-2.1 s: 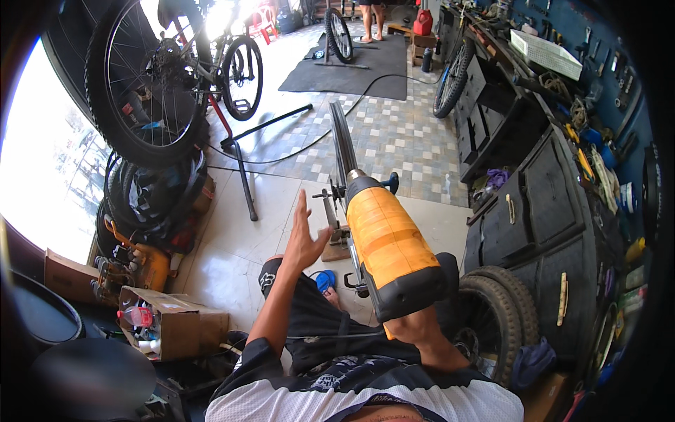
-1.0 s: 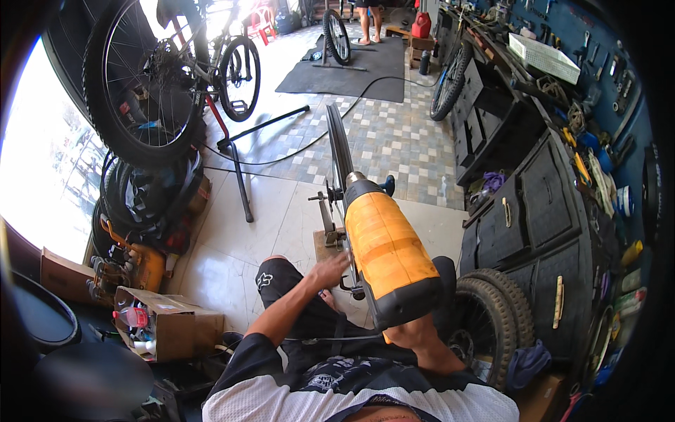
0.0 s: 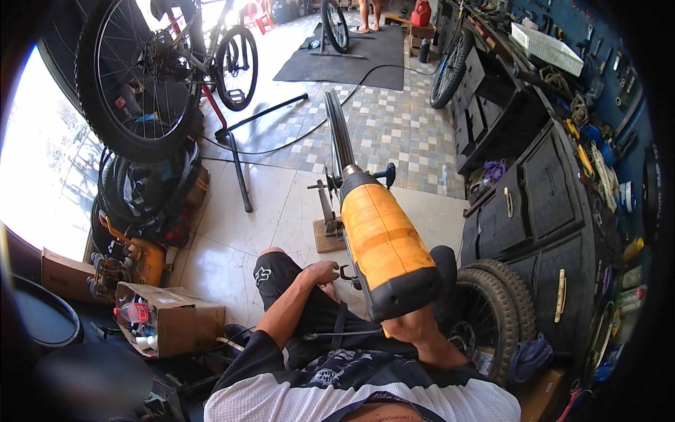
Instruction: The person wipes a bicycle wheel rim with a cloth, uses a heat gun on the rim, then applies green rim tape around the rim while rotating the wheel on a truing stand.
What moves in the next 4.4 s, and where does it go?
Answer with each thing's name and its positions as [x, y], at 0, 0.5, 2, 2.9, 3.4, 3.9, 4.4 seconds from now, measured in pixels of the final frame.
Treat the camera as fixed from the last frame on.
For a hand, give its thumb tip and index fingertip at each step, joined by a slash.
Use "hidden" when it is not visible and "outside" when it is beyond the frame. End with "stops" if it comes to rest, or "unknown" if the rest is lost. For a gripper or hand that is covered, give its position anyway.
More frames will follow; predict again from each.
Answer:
yellow and black heat gun: [384, 241] [384, 240] [383, 242] [383, 240] [374, 240] [343, 241] [184, 212]
right hand: [372, 306]/[368, 287] [372, 306]/[367, 290] [371, 307]/[366, 289] [369, 305]/[365, 287] [375, 309]/[368, 290] [348, 316]/[336, 303] [313, 321]/[311, 282]

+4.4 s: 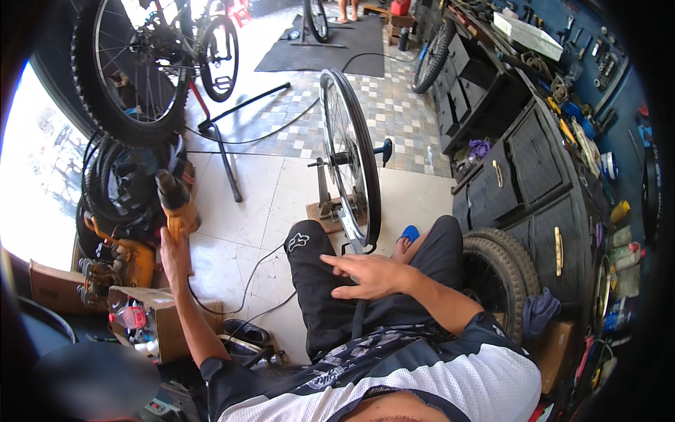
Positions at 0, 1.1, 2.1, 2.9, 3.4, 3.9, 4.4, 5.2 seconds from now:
yellow and black heat gun: [176, 203] [256, 303] hidden hidden hidden [257, 298] stops
roll of green rim tape: hidden hidden hidden [556, 284] [521, 226] [449, 217] [404, 209] [416, 164]
left hand: [183, 230]/[175, 232] [275, 309]/[278, 314] [441, 275]/[433, 279] [560, 263]/[559, 260] [520, 206]/[532, 196] [416, 206]/[424, 189] [358, 235]/[346, 212] [381, 245]/[369, 223]
right hand: [336, 295]/[326, 257] [515, 278]/[540, 267] [551, 269]/[541, 273] [534, 267]/[520, 270] [517, 244]/[519, 233] [437, 252]/[459, 200] [401, 233]/[404, 221] [416, 187]/[422, 176]

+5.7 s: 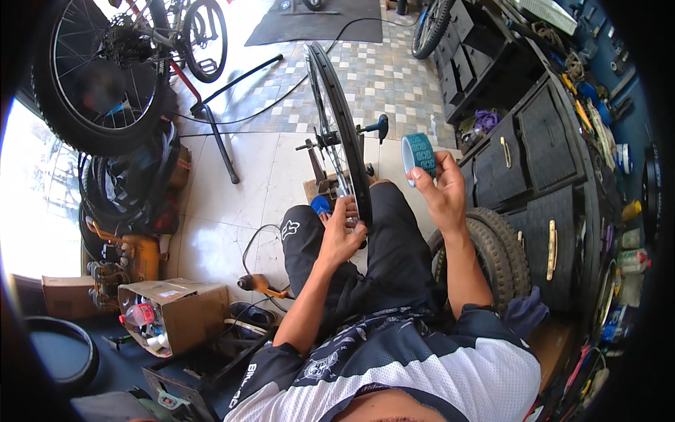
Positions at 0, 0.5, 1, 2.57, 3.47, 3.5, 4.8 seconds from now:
bicycle wheel with bare rim: [337, 139] [340, 139] [330, 121] stops
roll of green rim tape: [419, 157] [450, 176] [444, 169] [347, 176] [257, 177] [257, 177] [291, 171]
left hand: [362, 223]/[354, 199] [342, 229]/[324, 202] [300, 279]/[311, 281] [291, 241]/[321, 213] [234, 188]/[248, 169] [234, 188]/[248, 168] [264, 209]/[281, 191]
right hand: [415, 171]/[421, 163] [446, 186]/[451, 179] [441, 179]/[445, 173] [357, 213]/[358, 189] [401, 219]/[400, 203] [407, 217]/[403, 204] [335, 178]/[334, 154]

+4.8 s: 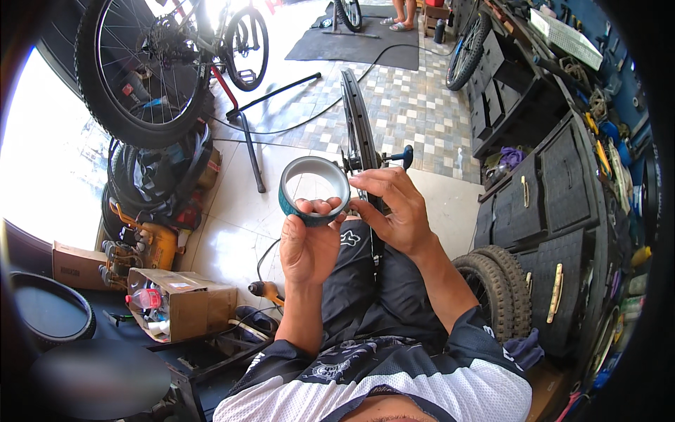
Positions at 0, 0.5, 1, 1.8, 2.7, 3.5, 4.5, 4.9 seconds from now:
roll of green rim tape: [314, 191] [321, 190] [324, 191] [306, 249] [304, 197] [347, 73] [354, 74] [356, 70]
left hand: [286, 221]/[303, 207] [292, 225]/[309, 214] [293, 226]/[309, 216] [300, 267]/[309, 252] [268, 199]/[303, 187] [367, 104]/[369, 91] [365, 100]/[371, 90] [368, 97]/[371, 86]
right hand: [354, 203]/[355, 181] [358, 204]/[368, 188] [365, 203]/[371, 198] [339, 273]/[342, 268] [347, 240]/[358, 239] [382, 180]/[383, 189] [373, 171]/[381, 176] [374, 168]/[383, 172]

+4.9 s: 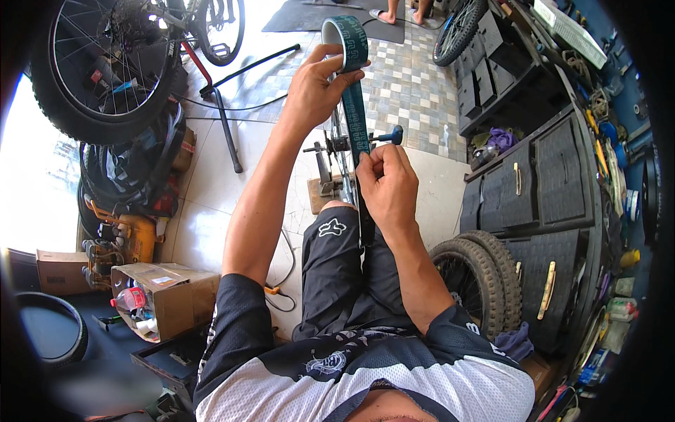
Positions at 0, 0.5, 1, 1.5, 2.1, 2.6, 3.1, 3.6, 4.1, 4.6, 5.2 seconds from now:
roll of green rim tape: [345, 43] [345, 43] [343, 43] [343, 43] [341, 43] [347, 42] [380, 68] [359, 44] [362, 47] [360, 51] [357, 51]
left hand: [358, 75]/[362, 62] [359, 75]/[361, 63] [355, 75]/[360, 61] [356, 75]/[359, 62] [351, 74]/[356, 61] [364, 78]/[371, 64] [380, 120]/[391, 105] [378, 90]/[389, 71] [379, 93]/[390, 73] [376, 97]/[387, 78] [375, 98]/[384, 78]
right hand: [364, 157]/[374, 161] [362, 158]/[373, 162] [360, 157]/[374, 165] [360, 155]/[375, 164] [358, 157]/[363, 149] [364, 157]/[372, 149] [370, 153]/[377, 146] [370, 147]/[379, 141] [363, 156]/[372, 145] [368, 151]/[374, 141] [367, 149]/[371, 138]

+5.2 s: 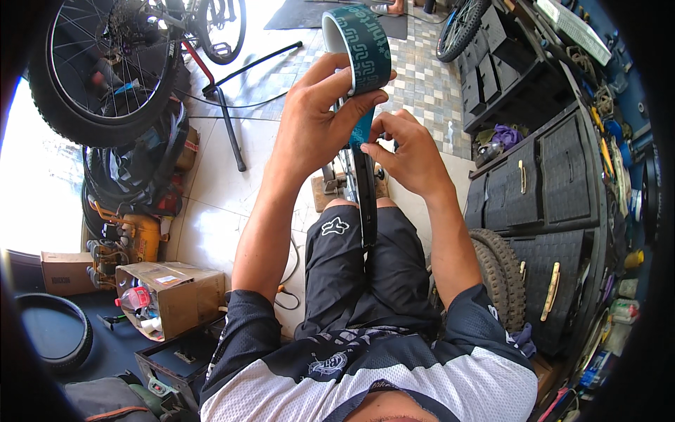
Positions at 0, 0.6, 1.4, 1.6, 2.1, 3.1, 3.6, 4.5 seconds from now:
bicycle wheel with bare rim: [361, 169] [361, 169] [361, 169] [356, 161] [351, 151] [354, 150] [354, 150] [356, 156]
roll of green rim tape: [356, 49] [356, 51] [351, 31] [350, 41] [349, 22] [331, 24] [333, 28] [330, 31]
left hand: [375, 97]/[385, 77] [378, 100]/[383, 77] [375, 67]/[378, 54] [366, 45]/[375, 39] [364, 29]/[369, 36] [349, 43]/[348, 37] [351, 50]/[348, 42] [351, 54]/[338, 51]
right hand: [369, 148]/[373, 137] [367, 145]/[371, 139] [358, 147]/[357, 143] [356, 147]/[346, 147] [359, 152]/[350, 153] [361, 157]/[350, 159] stops

